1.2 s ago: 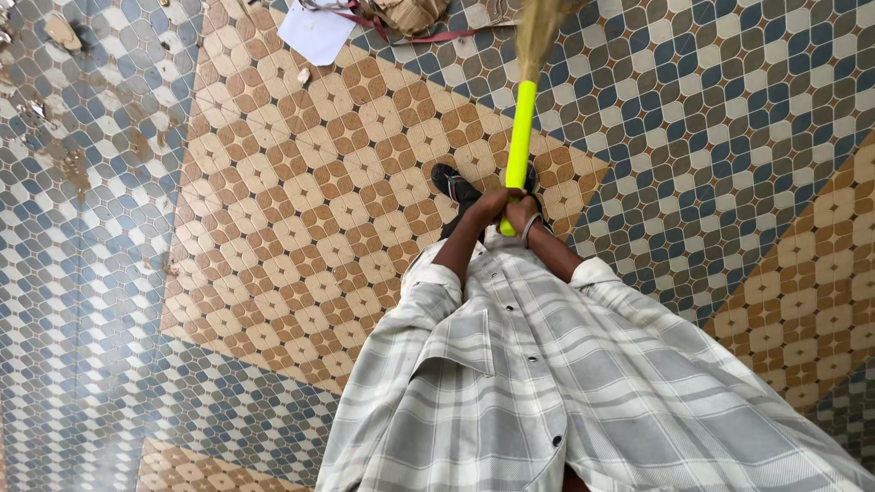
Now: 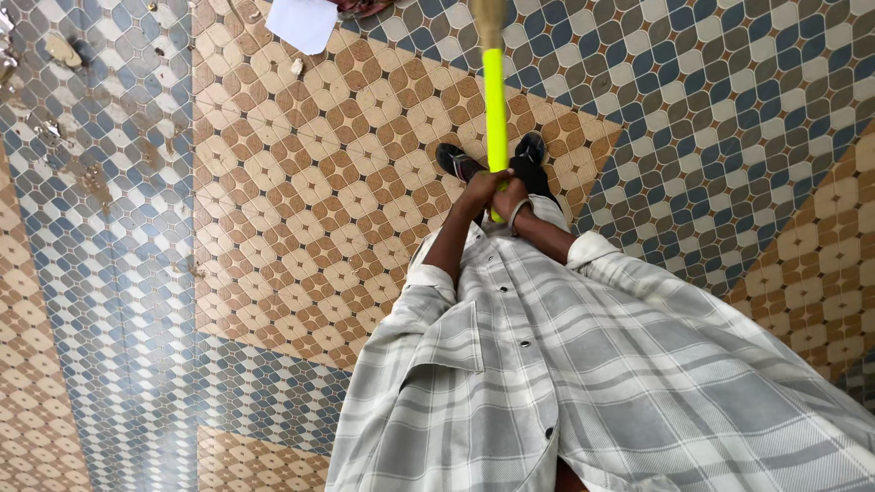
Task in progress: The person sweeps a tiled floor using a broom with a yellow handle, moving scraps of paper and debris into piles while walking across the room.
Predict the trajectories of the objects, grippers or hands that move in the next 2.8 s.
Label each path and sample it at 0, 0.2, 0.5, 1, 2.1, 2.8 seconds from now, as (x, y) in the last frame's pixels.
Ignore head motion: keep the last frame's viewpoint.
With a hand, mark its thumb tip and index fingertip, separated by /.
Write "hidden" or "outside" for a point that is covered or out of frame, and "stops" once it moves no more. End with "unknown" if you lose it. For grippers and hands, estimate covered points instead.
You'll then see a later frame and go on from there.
grass broom with yellow handle: (494, 85) (580, 105) (530, 121) (380, 87) (434, 30) outside
left hand: (511, 171)/(510, 184) (548, 178)/(543, 187) (536, 184)/(535, 196) (462, 147)/(473, 155) (479, 90)/(492, 102) (445, 34)/(455, 47)
right hand: (483, 193)/(487, 187) (514, 185)/(515, 188) (515, 187)/(512, 191) (466, 187)/(468, 172) (473, 107)/(474, 111) (451, 72)/(446, 63)

